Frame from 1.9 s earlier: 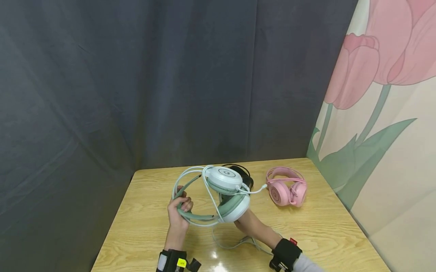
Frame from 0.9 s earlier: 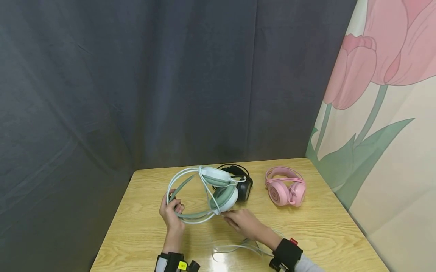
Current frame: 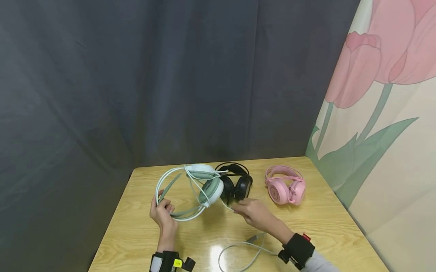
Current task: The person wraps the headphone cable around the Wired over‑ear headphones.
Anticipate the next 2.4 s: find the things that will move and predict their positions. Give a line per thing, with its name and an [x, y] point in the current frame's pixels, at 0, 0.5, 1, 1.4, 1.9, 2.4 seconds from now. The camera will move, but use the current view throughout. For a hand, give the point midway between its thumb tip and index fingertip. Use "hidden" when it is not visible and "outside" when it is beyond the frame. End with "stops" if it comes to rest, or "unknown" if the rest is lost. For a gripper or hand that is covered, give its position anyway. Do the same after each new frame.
mint green wired headphones: [195, 190] [196, 194] [201, 201] [200, 210] [201, 215] [213, 230]
left hand: [171, 196] [173, 198] [177, 198] [175, 203] [179, 204] [197, 208]
right hand: [238, 212] [229, 209] [237, 203] stops

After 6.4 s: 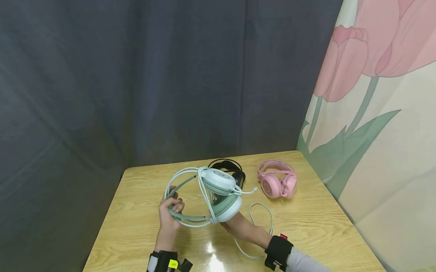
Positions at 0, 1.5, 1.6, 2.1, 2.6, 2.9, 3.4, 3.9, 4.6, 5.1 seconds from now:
mint green wired headphones: [208, 196] [192, 198] [192, 199] [199, 205] [212, 224] [213, 230] [213, 237] [212, 236] [205, 225] [206, 217]
left hand: [181, 194] [168, 197] [168, 197] [176, 199] [192, 205] [195, 209] [193, 212] [188, 211] [178, 208] [179, 205]
right hand: [223, 219] [229, 219] [231, 216] [237, 211] [230, 209] [230, 211] [233, 208] [234, 206] [238, 199] [236, 211]

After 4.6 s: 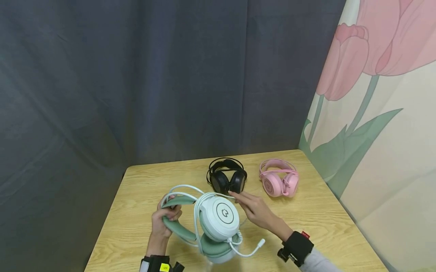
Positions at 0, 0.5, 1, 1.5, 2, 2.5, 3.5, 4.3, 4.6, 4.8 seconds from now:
mint green wired headphones: [207, 223] [207, 216] [213, 199] [208, 192] [203, 193] [195, 193] [209, 216] [214, 229] [214, 226] [214, 212]
left hand: [180, 207] [181, 203] [184, 194] [182, 192] [178, 195] [171, 195] [194, 200] [198, 206] [199, 199] [188, 195]
right hand: [239, 198] [238, 210] [226, 222] [222, 226] [222, 224] [234, 217] [222, 222] [224, 217] [226, 213] [229, 201]

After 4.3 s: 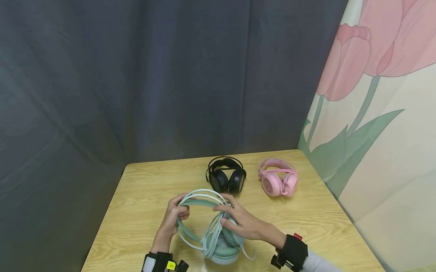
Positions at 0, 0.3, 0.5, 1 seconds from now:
mint green wired headphones: [213, 227] [213, 224] [213, 211] hidden
left hand: [197, 204] [198, 197] [188, 193] unknown
right hand: [223, 215] [225, 211] [229, 199] unknown

